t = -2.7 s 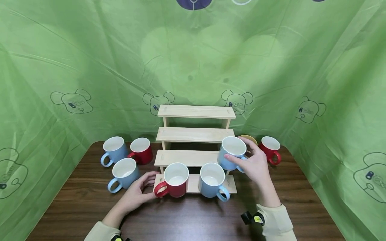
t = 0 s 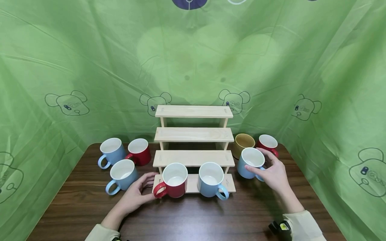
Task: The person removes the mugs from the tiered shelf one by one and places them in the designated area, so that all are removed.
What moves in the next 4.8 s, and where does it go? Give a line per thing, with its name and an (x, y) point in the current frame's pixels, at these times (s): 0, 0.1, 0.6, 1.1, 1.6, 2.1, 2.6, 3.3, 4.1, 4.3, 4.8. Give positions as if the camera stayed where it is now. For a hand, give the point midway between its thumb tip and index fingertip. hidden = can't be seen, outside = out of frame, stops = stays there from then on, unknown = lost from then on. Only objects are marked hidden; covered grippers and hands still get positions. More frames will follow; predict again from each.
right hand: (252, 158) (252, 160) (251, 163) (251, 164) (252, 165) (252, 165) (253, 164) (248, 154) (222, 163) (217, 167) (211, 173)

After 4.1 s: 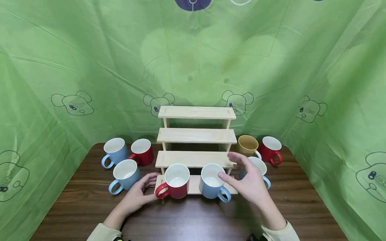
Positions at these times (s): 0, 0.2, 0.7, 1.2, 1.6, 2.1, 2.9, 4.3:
light blue mug: (212, 181) (212, 181) (212, 181) (213, 180) (213, 180) (213, 180) (218, 180) (282, 161)
right hand: (224, 165) (220, 169) (213, 174) (211, 176) (211, 177) (211, 178) (217, 175) (285, 156)

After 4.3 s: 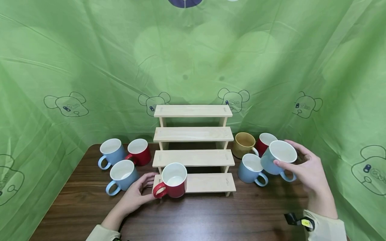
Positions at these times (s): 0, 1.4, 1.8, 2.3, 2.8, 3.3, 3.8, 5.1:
light blue mug: (279, 157) (280, 165) stops
right hand: (282, 152) (283, 159) (283, 162) (281, 163) (282, 163) (282, 156) (246, 179) (228, 182)

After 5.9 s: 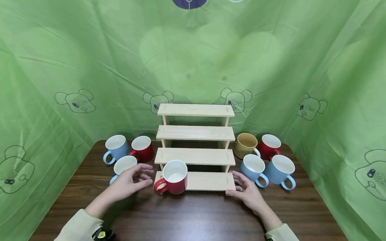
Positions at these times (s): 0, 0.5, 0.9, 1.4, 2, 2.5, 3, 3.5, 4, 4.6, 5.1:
red mug: (175, 177) (175, 177) (175, 177) (175, 177) (175, 177) (175, 177) (175, 177) (169, 175) (152, 168) (118, 157) (97, 156)
left hand: (150, 177) (152, 171) (157, 170) (168, 173) (173, 173) (175, 173) (176, 174) (169, 171) (151, 164) (115, 153) (92, 152)

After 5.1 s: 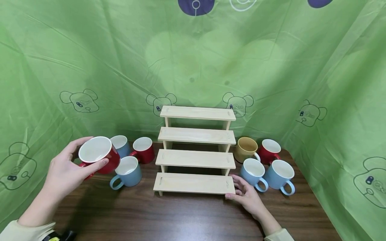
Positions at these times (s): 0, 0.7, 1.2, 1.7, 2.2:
red mug: (100, 155) (89, 159) (91, 167) (96, 170) (95, 170)
left hand: (95, 151) (82, 155) (85, 162) (90, 166) (90, 166)

